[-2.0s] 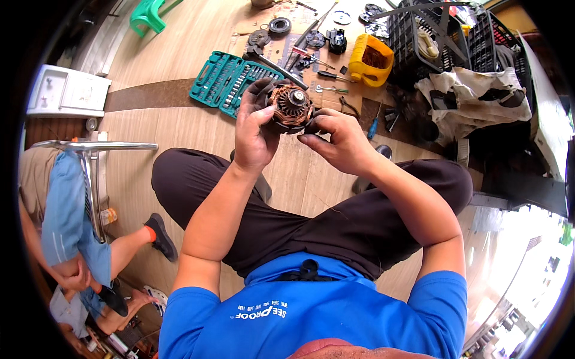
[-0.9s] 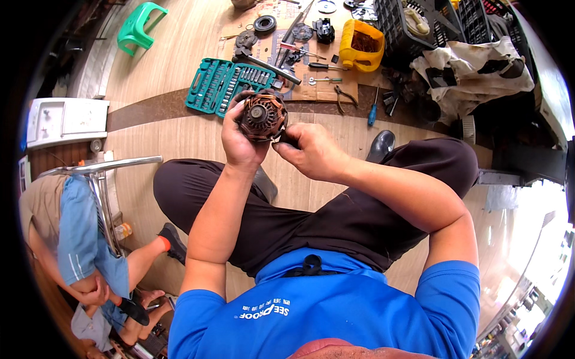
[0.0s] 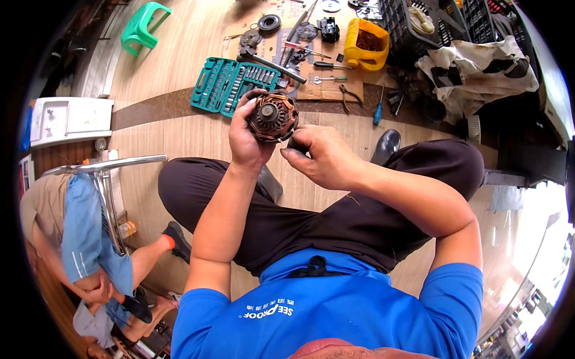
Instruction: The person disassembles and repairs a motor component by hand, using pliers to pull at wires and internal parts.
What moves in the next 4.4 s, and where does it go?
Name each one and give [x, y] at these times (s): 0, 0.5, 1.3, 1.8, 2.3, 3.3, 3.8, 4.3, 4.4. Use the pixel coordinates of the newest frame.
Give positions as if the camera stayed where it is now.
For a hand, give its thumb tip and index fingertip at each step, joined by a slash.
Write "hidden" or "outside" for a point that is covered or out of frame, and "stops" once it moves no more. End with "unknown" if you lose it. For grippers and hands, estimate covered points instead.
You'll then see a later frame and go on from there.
copper-wound motor armature: [272, 118] [275, 119] [265, 127] [267, 128] [268, 118] [266, 124] [265, 119] [269, 114] [271, 115]
dark-handled pliers: [349, 97] [349, 97] [349, 97] [349, 97] [349, 97] [348, 98] [354, 91] [331, 83] [331, 135]
left hand: [248, 102]/[264, 91] [250, 103]/[266, 92] [234, 101]/[260, 93] [236, 96]/[265, 94] [240, 99]/[267, 94] [249, 111]/[258, 102] [248, 105]/[257, 97] [253, 99]/[259, 92] [254, 100]/[260, 92]
right hand: [287, 155]/[298, 152] [291, 157]/[298, 148] [290, 150]/[295, 122] [288, 149]/[297, 125] [289, 122]/[297, 117] [347, 106]/[358, 94] [351, 83]/[350, 85] [336, 68]/[316, 82] [330, 117]/[313, 133]

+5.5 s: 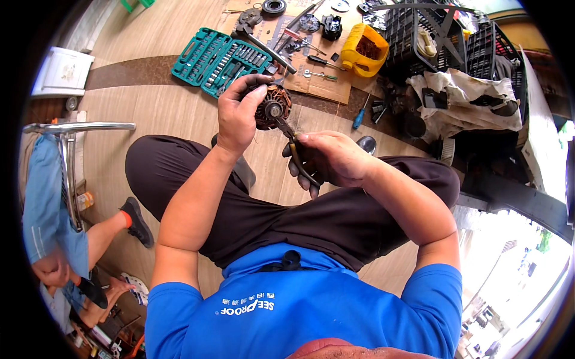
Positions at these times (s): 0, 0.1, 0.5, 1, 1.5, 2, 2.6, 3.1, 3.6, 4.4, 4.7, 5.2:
copper-wound motor armature: [271, 108] [271, 108] [271, 109] [256, 97] [252, 99] [267, 103] [269, 111] [248, 100] [247, 107] [254, 126] [258, 127] [267, 118]
dark-handled pliers: [296, 151] [295, 151] [296, 151] [369, 79] [343, 99] hidden hidden [335, 100] stops
thin copper wire strand: hidden hidden hidden hidden hidden hidden hidden [296, 97] [312, 73] [300, 109] [306, 109] hidden
left hand: [261, 87]/[270, 80] [261, 88]/[269, 80] [259, 88]/[268, 81] [238, 80]/[248, 73] [236, 85]/[247, 76] [252, 86]/[261, 79] [255, 91]/[264, 83] [228, 83]/[256, 73] [222, 76]/[256, 70] [237, 99]/[261, 96] [248, 96]/[267, 95] [249, 71]/[272, 80]
right hand: [302, 136]/[291, 154] [301, 135]/[291, 154] [295, 143]/[289, 163] [365, 79]/[365, 90] [337, 102]/[352, 98] [296, 104]/[295, 100] [302, 117]/[307, 109] [311, 98]/[315, 93] [311, 107]/[302, 117] [293, 135]/[290, 137] [303, 140]/[297, 138] [283, 131]/[280, 131]

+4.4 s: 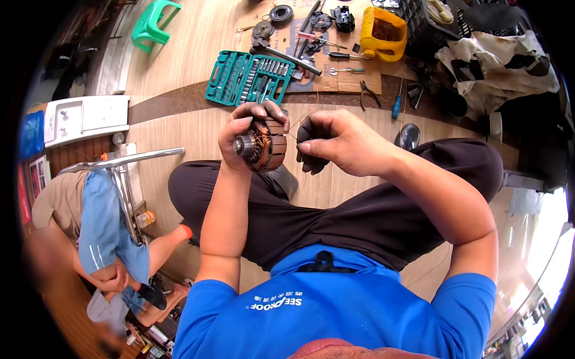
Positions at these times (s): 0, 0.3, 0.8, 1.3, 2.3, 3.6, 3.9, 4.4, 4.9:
copper-wound motor armature: [262, 144] [268, 144] [280, 132] [290, 87] [250, 102] [207, 105] [210, 99] [235, 100] [239, 103]
thin copper wire strand: [304, 118] [307, 117] hidden hidden [285, 144] hidden [343, 140] [276, 117] [292, 112]
left hand: [242, 123]/[262, 116] [252, 119]/[270, 113] [251, 93]/[276, 95] [264, 116]/[280, 82] [230, 92]/[248, 87] [185, 103]/[202, 90] [186, 100]/[201, 86] [207, 94]/[234, 79] [215, 95]/[245, 81]
right hand: [301, 146]/[301, 147] [309, 150]/[307, 147] [294, 143]/[297, 141] [301, 100]/[299, 98] [302, 158]/[313, 153] [366, 164]/[368, 161] [361, 155]/[367, 157] [285, 136]/[290, 126] [295, 121]/[298, 132]

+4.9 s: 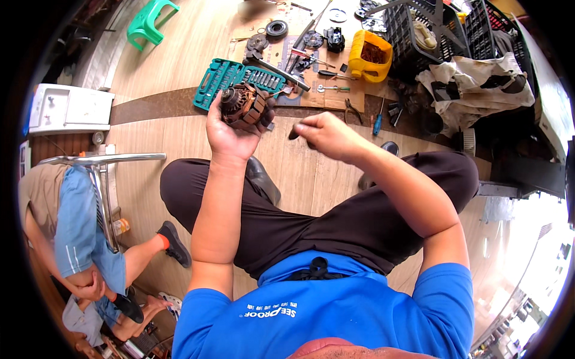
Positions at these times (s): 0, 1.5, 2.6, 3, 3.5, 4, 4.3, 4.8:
copper-wound motor armature: [243, 106] [236, 93] [262, 113] [249, 115] [248, 114] [275, 119] [276, 119] [278, 122]
thin copper wire strand: [292, 119] hidden [314, 184] [335, 227] [352, 250] [347, 217] [341, 186] [320, 119]
left hand: [220, 95]/[252, 85] [216, 84]/[230, 83] [238, 97]/[268, 93] [226, 98]/[252, 91] [224, 100]/[249, 91] [243, 104]/[266, 98] [253, 104]/[286, 98] [254, 106]/[281, 99]
right hand: [295, 128]/[295, 140] [422, 179]/[410, 184] [431, 229]/[437, 221] [411, 252]/[418, 251] [499, 199]/[500, 201] [482, 112]/[487, 104] [308, 150]/[312, 146] [314, 129]/[307, 133]

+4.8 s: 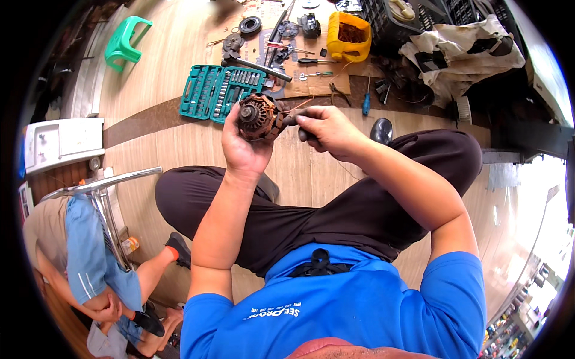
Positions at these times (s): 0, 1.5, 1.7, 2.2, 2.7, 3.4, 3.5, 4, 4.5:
copper-wound motor armature: [259, 118] [249, 117] [253, 117] [243, 113] [242, 115] [253, 116] [253, 116] [258, 119] [248, 112]
thin copper wire strand: [301, 108] [292, 103] [296, 106] [277, 94] [288, 103] [330, 95] [329, 91] [327, 102] [300, 108]
left hand: [232, 107]/[258, 94] [226, 104]/[254, 93] [228, 104]/[253, 94] [219, 102]/[241, 93] [219, 103]/[245, 93] [232, 103]/[255, 95] [233, 102]/[258, 94] [234, 101]/[268, 96] [225, 102]/[251, 92]
right hand: [296, 119]/[290, 125] [293, 141]/[289, 127] [288, 120]/[285, 130] [308, 177]/[309, 176] [326, 153]/[328, 138] [297, 123]/[295, 137] [300, 119]/[298, 132] [306, 103]/[304, 114] [304, 110]/[298, 121]

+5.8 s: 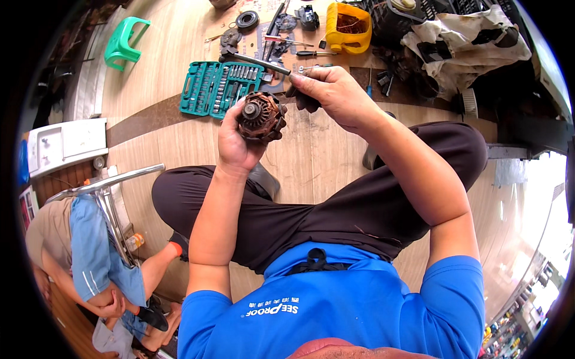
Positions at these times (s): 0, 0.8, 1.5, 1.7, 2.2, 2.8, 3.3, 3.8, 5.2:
copper-wound motor armature: [261, 117] [256, 112] [242, 113] [244, 110] [224, 111] [220, 97] [222, 97] [234, 87] [253, 96]
thin copper wire strand: [289, 79] [299, 183] [276, 86] [270, 88] hidden hidden [391, 225] [408, 167] [279, 115]
left hand: [239, 101]/[269, 97] [233, 102]/[255, 94] [219, 101]/[247, 92] [220, 101]/[242, 94] [199, 103]/[222, 91] [182, 104]/[216, 78] [195, 97]/[206, 82] [211, 82]/[216, 78] [241, 97]/[238, 78]
right hand: [292, 77]/[287, 90] [273, 143]/[274, 168] [320, 101]/[322, 104] [339, 86]/[340, 84] [349, 145]/[349, 146] [343, 218]/[337, 213] [411, 208]/[399, 203] [458, 225]/[453, 225] [285, 133]/[288, 135]

